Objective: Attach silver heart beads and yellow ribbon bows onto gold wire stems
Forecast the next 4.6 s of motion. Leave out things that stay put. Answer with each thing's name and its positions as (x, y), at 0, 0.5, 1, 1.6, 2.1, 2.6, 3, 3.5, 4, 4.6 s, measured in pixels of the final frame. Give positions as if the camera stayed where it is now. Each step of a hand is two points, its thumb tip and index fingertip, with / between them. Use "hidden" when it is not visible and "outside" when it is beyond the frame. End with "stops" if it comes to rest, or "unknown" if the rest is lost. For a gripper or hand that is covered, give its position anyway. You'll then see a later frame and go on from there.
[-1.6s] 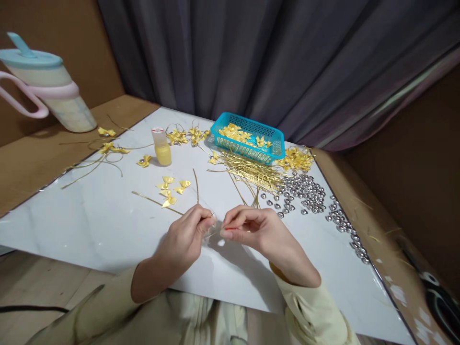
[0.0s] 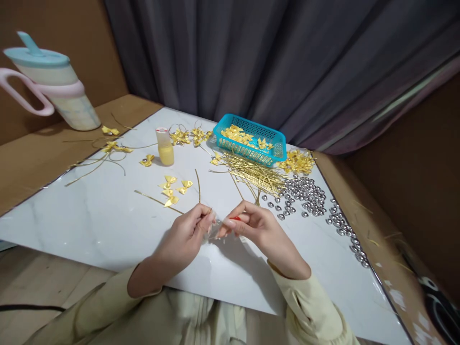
red needle threader: (234, 219) (224, 228) (225, 225) (234, 228) (236, 233) (226, 242) (209, 262) (205, 246) (201, 260) (182, 274)
left hand: (213, 213)/(209, 227) (216, 210)/(210, 225) (212, 210)/(209, 225) (215, 213)/(213, 224) (217, 213)/(215, 224) (216, 214)/(216, 223) (211, 214)/(213, 220) (208, 212)/(210, 218) (212, 214)/(212, 223) (203, 216)/(210, 222)
right hand: (222, 219)/(228, 225) (217, 229)/(219, 233) (219, 225)/(223, 233) (223, 210)/(227, 228) (222, 213)/(225, 230) (216, 228)/(224, 222) (204, 243)/(216, 239) (210, 232)/(217, 228) (211, 249)/(217, 237) (196, 250)/(216, 252)

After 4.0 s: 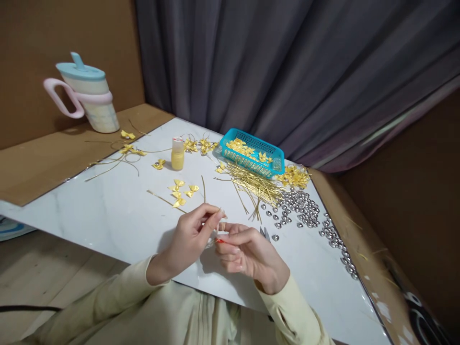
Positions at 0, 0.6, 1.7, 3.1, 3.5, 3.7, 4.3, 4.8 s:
red needle threader: (221, 241) (212, 249) (212, 248) (411, 315) (396, 298) stops
left hand: (221, 214)/(220, 222) (214, 215)/(220, 219) (215, 213)/(218, 218) (210, 193)/(203, 195) (236, 216)/(232, 225) (228, 212)/(227, 220) (224, 204)/(223, 215) (220, 222)/(223, 232)
right hand: (220, 242)/(224, 234) (208, 241)/(224, 246) (211, 227)/(212, 252) (409, 299)/(423, 309) (229, 252)/(240, 209) (217, 232)/(222, 209) (218, 233)/(218, 227) (226, 215)/(219, 207)

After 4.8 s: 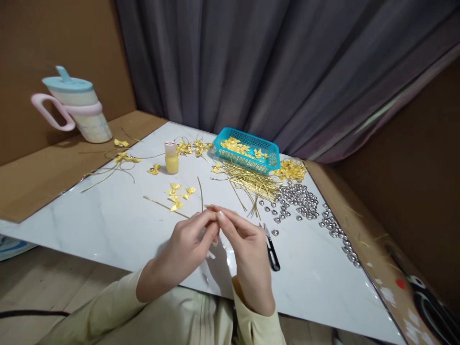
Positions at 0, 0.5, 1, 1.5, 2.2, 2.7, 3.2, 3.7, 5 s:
sewing needle: hidden hidden hidden hidden hidden (218, 212) (223, 218) (228, 226) hidden
fine pale thread: hidden (224, 226) (229, 231) (227, 219) (223, 224) (224, 219) (219, 252) (221, 249) (214, 187)
left hand: (216, 222)/(219, 231) (227, 226)/(225, 236) (228, 232)/(222, 248) (224, 229)/(222, 244) (222, 229)/(225, 240) (213, 218)/(217, 224) (223, 227)/(229, 230) (218, 229)/(230, 230) unknown
right hand: (220, 214)/(213, 207) (230, 214)/(224, 218) (241, 221)/(239, 232) (258, 206)/(225, 202) (225, 221)/(223, 219) (235, 219)/(235, 223) (227, 224)/(249, 228) (233, 226)/(256, 234) (223, 208)/(241, 196)

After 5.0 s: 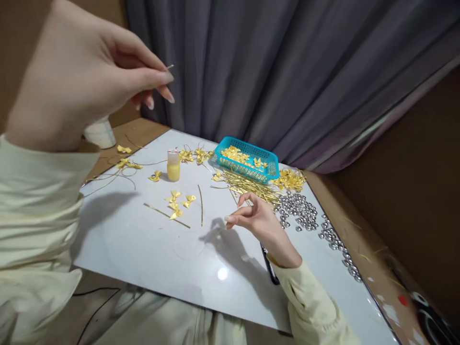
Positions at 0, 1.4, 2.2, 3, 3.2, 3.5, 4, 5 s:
fine pale thread: (216, 196) (226, 238) stops
right hand: (224, 218)/(241, 206) (229, 218)/(251, 220) stops

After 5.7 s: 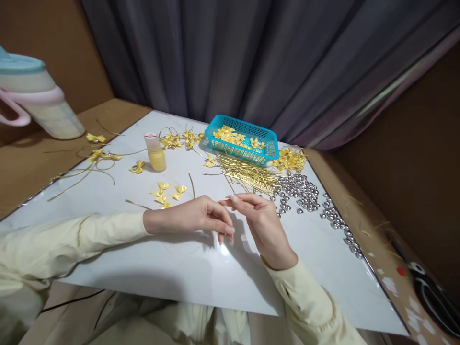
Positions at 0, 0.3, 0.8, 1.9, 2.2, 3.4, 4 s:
left hand: (234, 232)/(230, 240) (230, 230)/(224, 239) (236, 213)/(235, 222) (232, 214)/(230, 224) (232, 210)/(230, 220) (234, 220)/(228, 232) (232, 201)/(228, 211)
right hand: (230, 197)/(229, 200) (231, 197)/(235, 204) (231, 196)/(229, 199) (259, 180)/(236, 204) (245, 189)/(233, 193) (228, 196)/(244, 226) (239, 191)/(225, 196)

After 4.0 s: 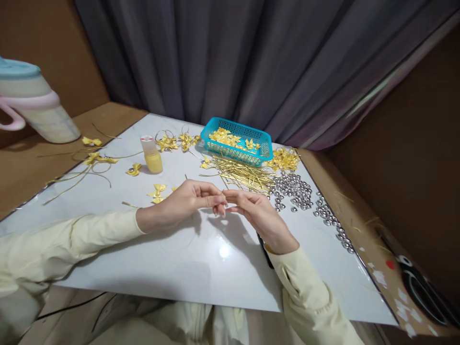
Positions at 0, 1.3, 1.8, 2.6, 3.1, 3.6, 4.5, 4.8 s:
left hand: (228, 200)/(224, 209) (226, 198)/(222, 208) (228, 197)/(222, 208) (226, 194)/(224, 198) (228, 206)/(229, 212) (225, 201)/(228, 204) (225, 195)/(226, 203) (228, 202)/(226, 212)
right hand: (234, 190)/(221, 195) (240, 180)/(220, 202) (221, 193)/(217, 199) (231, 184)/(218, 194) (222, 198)/(220, 197) (226, 192)/(215, 193) (236, 188)/(232, 192) (228, 204)/(231, 205)

